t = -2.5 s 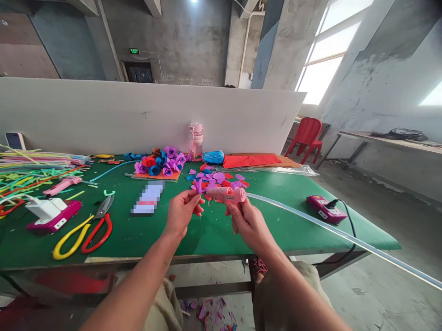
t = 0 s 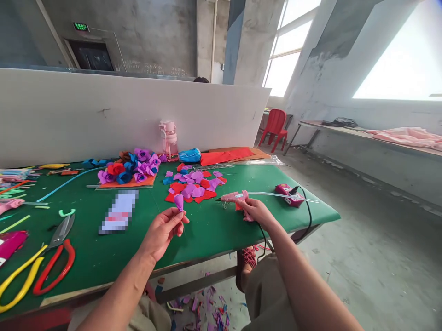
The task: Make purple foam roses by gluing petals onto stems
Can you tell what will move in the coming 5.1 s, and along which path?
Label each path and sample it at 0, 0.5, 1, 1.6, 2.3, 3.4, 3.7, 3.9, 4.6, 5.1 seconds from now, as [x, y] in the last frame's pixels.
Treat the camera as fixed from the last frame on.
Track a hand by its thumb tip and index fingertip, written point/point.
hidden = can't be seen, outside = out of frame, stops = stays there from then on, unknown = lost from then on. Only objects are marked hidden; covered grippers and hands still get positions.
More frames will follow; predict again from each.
purple rose on wire stem: [179, 202] [203, 194] [194, 197] [196, 200] [196, 199] [187, 192] [149, 180] [191, 194] [222, 207] [177, 185]
left hand: [185, 214]/[185, 215] [207, 206]/[204, 209] [199, 207]/[199, 210] [201, 210]/[198, 213] [201, 210]/[199, 213] [191, 202]/[190, 204] [156, 193]/[154, 194] [186, 207]/[185, 209] [210, 220]/[214, 220] [177, 193]/[176, 198]
right hand: [235, 200]/[240, 210] [213, 183]/[209, 189] [198, 200]/[197, 206] [195, 207]/[196, 206] [198, 201]/[198, 204] [192, 211]/[193, 198] [186, 256]/[187, 262] [185, 269]/[190, 271] [189, 274]/[188, 276] [193, 206]/[189, 211]

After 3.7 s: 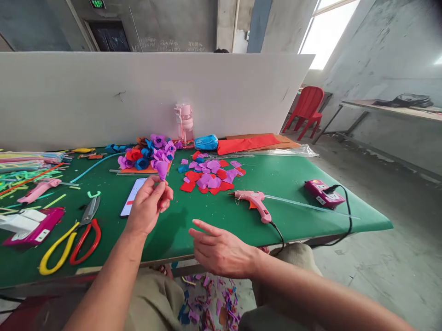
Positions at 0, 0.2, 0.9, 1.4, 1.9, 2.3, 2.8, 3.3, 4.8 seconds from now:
purple rose on wire stem: [162, 170] [207, 188] [243, 206] [191, 176] [204, 187] [209, 199] [204, 187] [211, 191] [204, 189]
left hand: [169, 184]/[167, 185] [200, 202]/[200, 204] [227, 218]/[232, 219] [192, 185]/[190, 190] [207, 200]/[205, 202] [205, 203]/[210, 199] [209, 203]/[209, 204] [211, 206]/[212, 206] [213, 207]/[211, 209]
right hand: [200, 251]/[201, 256] [199, 263]/[204, 265] [202, 267]/[201, 268] [209, 202]/[204, 207] [203, 200]/[203, 195] [206, 203]/[200, 201] [205, 203]/[206, 190] [209, 200]/[208, 194] [211, 197]/[203, 202]

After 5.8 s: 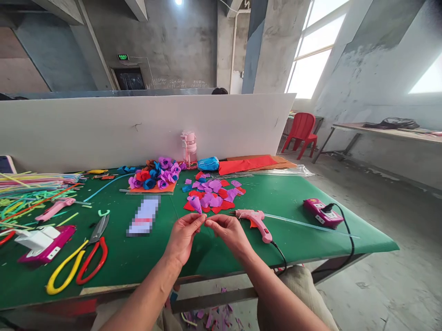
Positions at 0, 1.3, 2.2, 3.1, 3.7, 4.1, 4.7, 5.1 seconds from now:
purple rose on wire stem: [196, 204] [191, 200] [184, 198] [182, 195] [179, 196] [167, 197] [202, 205] [211, 215]
purple foam petal: hidden hidden hidden [205, 199] [190, 208] [186, 204] [206, 231] [208, 238]
left hand: [205, 218]/[204, 217] [194, 210]/[195, 211] [185, 205]/[187, 207] [184, 204]/[186, 207] [185, 209]/[185, 207] [182, 204]/[182, 206] [208, 225]/[204, 225] [209, 231]/[207, 233]
right hand: [206, 222]/[205, 226] [238, 199]/[242, 204] [209, 201]/[209, 201] [212, 197]/[208, 197] [203, 205]/[196, 204] [189, 201]/[190, 205] [233, 220]/[233, 222] [258, 227]/[267, 231]

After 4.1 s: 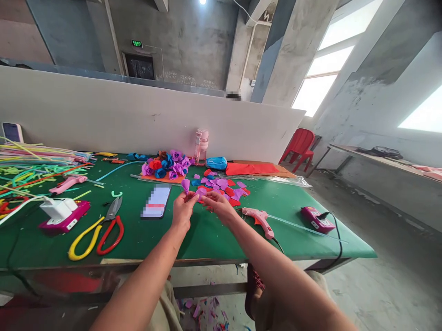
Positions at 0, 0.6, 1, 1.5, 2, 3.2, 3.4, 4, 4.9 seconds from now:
pink hot glue gun: [258, 217] [259, 217] [260, 217] [262, 212] [246, 219] [234, 221] stops
purple rose on wire stem: [186, 186] [219, 197] [222, 208] stops
purple foam petal: [202, 195] [221, 220] [219, 228] stops
left hand: [200, 194]/[197, 196] [224, 215]/[218, 215] [220, 222]/[217, 224] [217, 223]/[217, 226] stops
right hand: [205, 193]/[204, 197] [246, 213]/[244, 215] [263, 224]/[270, 229] [268, 222]/[262, 225] [251, 226]/[254, 236] [238, 230]/[244, 237] [238, 229]/[242, 236] [240, 227]/[245, 235] [240, 227]/[240, 233]

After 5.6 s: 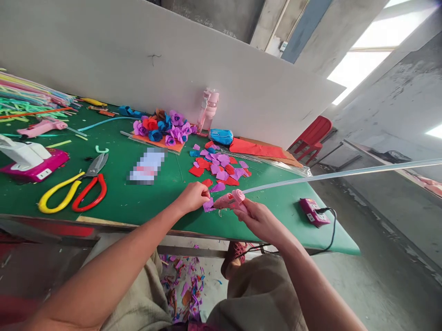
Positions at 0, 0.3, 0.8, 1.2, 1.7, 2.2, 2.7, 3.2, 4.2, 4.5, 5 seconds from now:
pink hot glue gun: [231, 200] [235, 198] [232, 201] [246, 198] [261, 197] stops
purple rose on wire stem: [218, 187] [219, 187] [218, 187] [218, 186] [219, 178] [218, 176] [216, 174] [213, 171] [218, 167] [223, 171] [225, 174]
purple foam petal: [209, 205] [209, 205] [209, 204] [209, 204] [213, 201] [207, 200] [206, 198] [208, 195] [230, 170] stops
left hand: [207, 199]/[209, 203] [207, 199]/[209, 203] [207, 199]/[208, 203] [209, 199]/[208, 202] [216, 194]/[211, 194] [213, 193]/[211, 194] [209, 190]/[210, 191] [214, 184]/[207, 189] [215, 179]/[209, 181] [219, 184]/[213, 183] [226, 188]/[219, 186]
right hand: [235, 208]/[236, 215] [239, 207]/[239, 213] [235, 209]/[237, 217] [250, 206]/[252, 216] [261, 199]/[266, 211] [209, 193]/[207, 201] [210, 193]/[208, 200] [213, 193]/[210, 200] [235, 170]/[229, 176] [237, 170]/[229, 178] [235, 173]/[229, 183]

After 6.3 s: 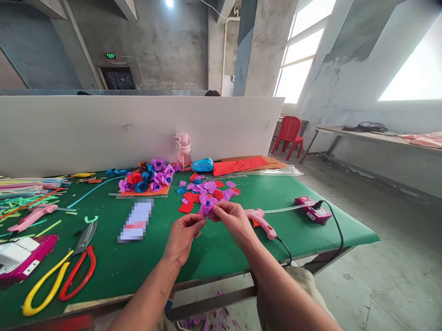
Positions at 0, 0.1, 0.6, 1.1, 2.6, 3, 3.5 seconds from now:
purple foam petal: [209, 203] [209, 203] [209, 203] [208, 204] [206, 201] [200, 207] [200, 207]
left hand: [208, 220]/[205, 220] [209, 220]/[205, 220] [208, 220]/[204, 221] [209, 221]/[205, 221] [200, 214]/[199, 212] stops
right hand: [211, 206]/[211, 217] [211, 206]/[211, 217] [211, 207]/[210, 218] [210, 206]/[206, 215] [203, 212]/[206, 208] [200, 217]/[202, 212] [200, 217]/[201, 213]

